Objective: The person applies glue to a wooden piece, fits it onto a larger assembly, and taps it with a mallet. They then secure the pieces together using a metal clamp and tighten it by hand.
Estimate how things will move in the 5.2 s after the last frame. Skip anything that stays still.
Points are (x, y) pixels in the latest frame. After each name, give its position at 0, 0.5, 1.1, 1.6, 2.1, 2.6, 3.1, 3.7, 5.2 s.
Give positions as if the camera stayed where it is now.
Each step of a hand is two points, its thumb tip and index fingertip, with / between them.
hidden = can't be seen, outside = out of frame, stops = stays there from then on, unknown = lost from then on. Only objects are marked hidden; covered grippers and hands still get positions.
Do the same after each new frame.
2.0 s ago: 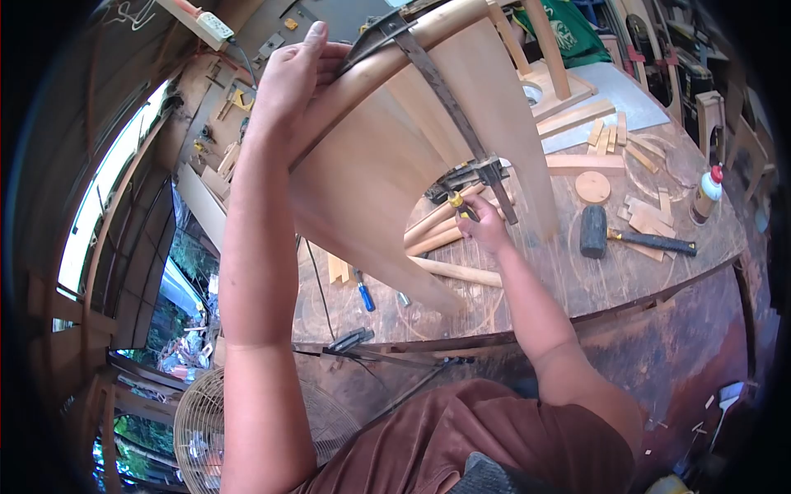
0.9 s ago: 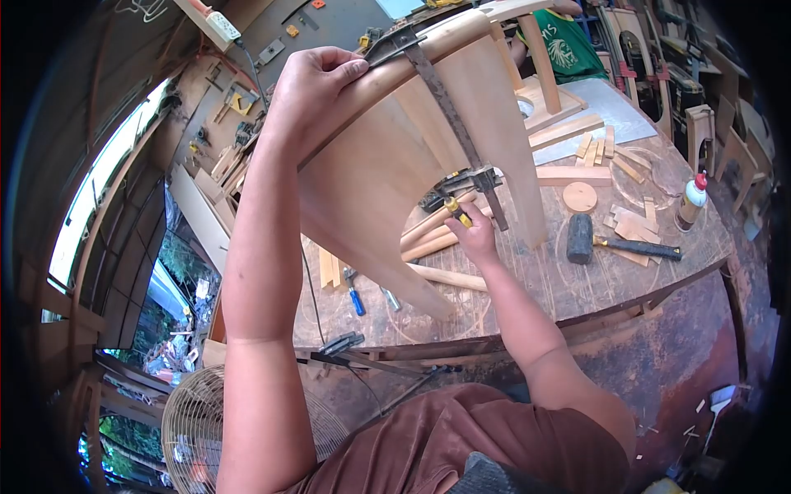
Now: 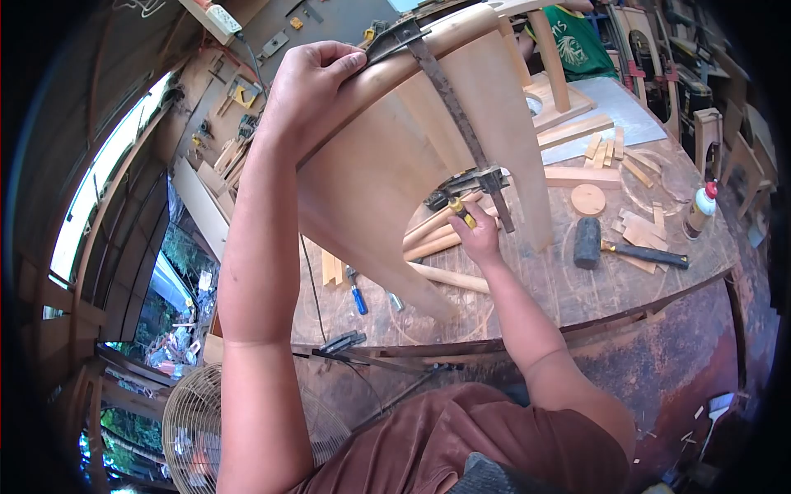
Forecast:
arched wooden panel with rounded top rail: (402, 151) (403, 150) (408, 157) (413, 155) (410, 153) (407, 154) (407, 157) (404, 158) (404, 169)
metal bar clamp with yellow handle: (457, 117) (464, 126) (467, 130) (470, 129) (468, 124) (465, 124) (465, 125) (466, 125) (478, 123)
left hand: (360, 56)/(359, 58) (366, 54)/(363, 57) (366, 54)/(364, 57) (367, 55)/(363, 59) (365, 55)/(362, 56) (365, 55)/(361, 55) (366, 56)/(361, 56) (365, 56)/(362, 55) (395, 89)/(353, 66)
right hand: (447, 217)/(453, 203) (466, 213)/(448, 215) (445, 222)/(450, 216) (445, 222)/(449, 218) (445, 218)/(449, 210) (445, 216)/(450, 209) (448, 210)/(458, 203) (444, 211)/(453, 203) (441, 210)/(451, 208)

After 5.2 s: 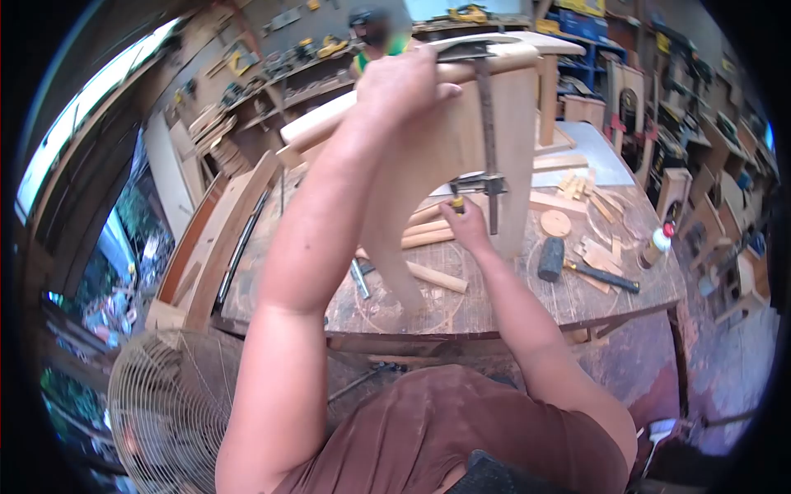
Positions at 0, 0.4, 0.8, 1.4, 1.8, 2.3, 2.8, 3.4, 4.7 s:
arched wooden panel with rounded top rail: (439, 154) (414, 153) (404, 156) (449, 152) (447, 154) (451, 150) (446, 152) (446, 154) (444, 166)
metal bar clamp with yellow handle: (488, 136) (494, 132) (503, 131) (493, 132) (493, 141) (493, 138) (496, 142) (497, 140) (510, 139)
left hand: (454, 88)/(422, 57) (348, 142)/(329, 91) (327, 169)/(305, 109) (465, 98)/(435, 57) (463, 102)/(429, 79) (462, 101)/(428, 79) (462, 99)/(432, 77) (465, 106)/(430, 83) (468, 107)/(448, 81)

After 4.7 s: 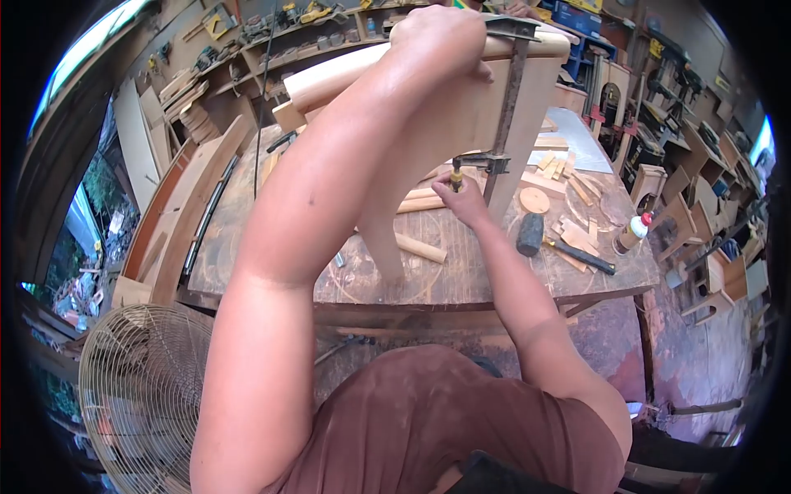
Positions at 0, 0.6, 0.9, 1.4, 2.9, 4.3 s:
arched wooden panel with rounded top rail: (451, 126) (466, 124) (469, 116) (455, 119) (461, 162) (472, 170)
metal bar clamp with yellow handle: (507, 111) (502, 112) (496, 111) (499, 108) (535, 131) (532, 158)
long bar clamp with blue handle: (339, 259) (339, 259) (339, 259) (339, 259) (304, 203) (312, 215)
left hand: (484, 71)/(464, 43) (488, 73)/(464, 36) (489, 73)/(462, 37) (364, 101)/(364, 48) (315, 218)/(305, 224) (320, 240)/(311, 238)
right hand: (432, 184)/(435, 185) (438, 169)/(438, 174) (434, 173)/(434, 179) (433, 170)/(436, 174) (450, 180)/(450, 188) (463, 188)/(463, 193)

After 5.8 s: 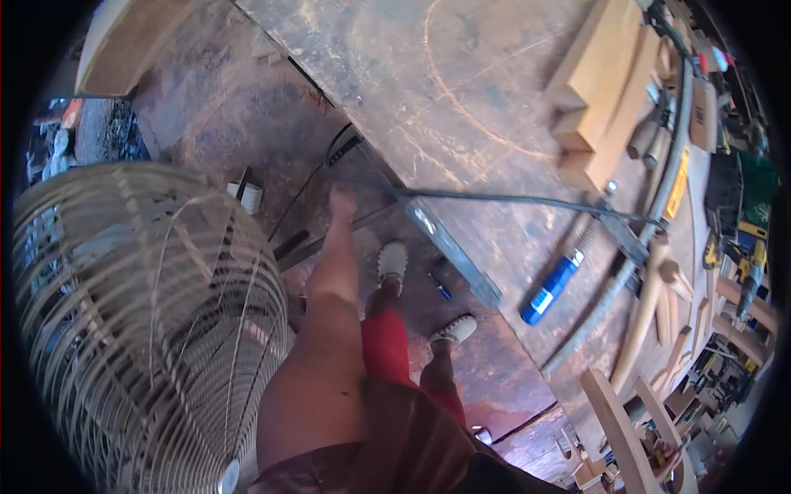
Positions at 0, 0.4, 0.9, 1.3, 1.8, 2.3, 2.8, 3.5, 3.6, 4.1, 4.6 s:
arched wooden panel with rounded top rail: (624, 438) (609, 411) (607, 408) (609, 417) (617, 433) (662, 437) (684, 435) (682, 429) (682, 430) (683, 429) (701, 448)
gray metal locking pliers: (344, 151) (344, 151) (349, 165) (354, 178) (361, 196) (390, 311) (477, 394) (489, 343) (491, 352) (501, 313) (527, 321)
left hand: (348, 182)/(344, 180) (344, 166)/(342, 166) (349, 140)/(347, 140) (353, 137)/(351, 136) (364, 206)/(356, 209) (407, 314)/(398, 293) (470, 370)/(486, 370) (484, 341)/(487, 309) (490, 355)/(491, 321) (515, 317)/(505, 302) (551, 336)/(530, 336)
right hand: (676, 440)/(675, 435) (666, 418)/(665, 413) (656, 414)/(657, 409) (654, 422)/(655, 417) (670, 443)/(673, 434) (678, 438)/(688, 425) (684, 438)/(687, 426) (686, 432)/(688, 418) (684, 435)/(687, 422) (681, 429)/(685, 417) (682, 443)/(676, 446)

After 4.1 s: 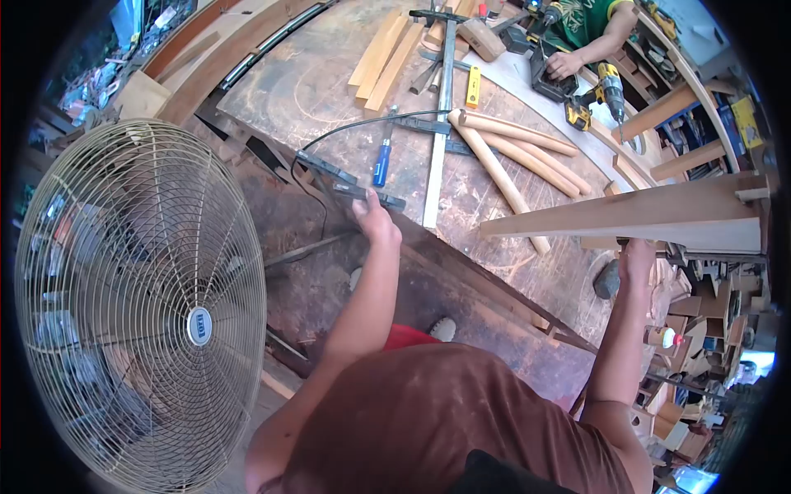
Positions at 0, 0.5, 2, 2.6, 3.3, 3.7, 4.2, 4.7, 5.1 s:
arched wooden panel with rounded top rail: (643, 219) (660, 191) (666, 247) (664, 251) (677, 248) (680, 244) (681, 255) (679, 255) (680, 261)
metal bar clamp with yellow handle: (698, 257) (713, 245) hidden (758, 245) (760, 245) (762, 252) (763, 267) (760, 263) (757, 270)
gray metal locking pliers: (370, 196) (385, 192) (392, 198) stops
black power cord with plug: (346, 126) (346, 126) (459, 121) outside outside hidden hidden hidden hidden
left hand: (369, 186)/(366, 186) (397, 186)/(390, 197) (469, 111)/(468, 107) outside unknown
right hand: (637, 217)/(635, 210) (631, 207)/(627, 214) (632, 204)/(625, 199) (622, 220)/(623, 203) (641, 204)/(632, 196) (641, 203)/(632, 197) (638, 201)/(630, 195) (639, 195)/(631, 188) (639, 196)/(633, 188)

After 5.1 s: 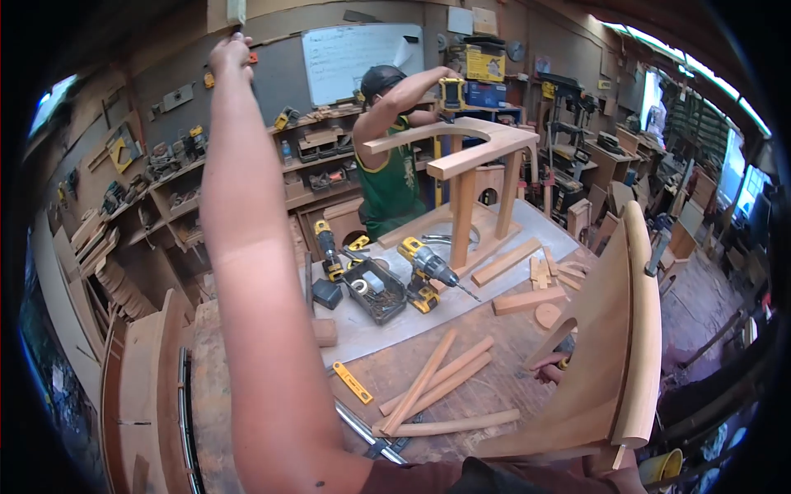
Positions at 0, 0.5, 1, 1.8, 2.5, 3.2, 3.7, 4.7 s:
arched wooden panel with rounded top rail: (603, 352) (596, 354) (570, 366) (570, 364) (580, 369) (548, 323) (510, 321) (590, 312)
metal bar clamp with yellow handle: (656, 253) (623, 267) (590, 279) (604, 271) (604, 280) (602, 279) (529, 281) (613, 337)
black power cord with plug: (240, 31) (302, 422) (302, 422) (302, 422) (302, 422) (302, 422) (302, 422) hidden
left hand: (239, 30)/(246, 33) (323, 18)/outside (687, 422)/(621, 350) (600, 444)/(607, 455) (596, 451)/(602, 458) (494, 491)/(482, 488) unknown
right hand: (539, 364)/(529, 356) (547, 367)/(538, 355) (537, 364)/(533, 368) (534, 360)/(538, 370) (537, 360)/(534, 365) (538, 361)/(535, 366) (533, 365)/(525, 367) (540, 396)/(534, 406)

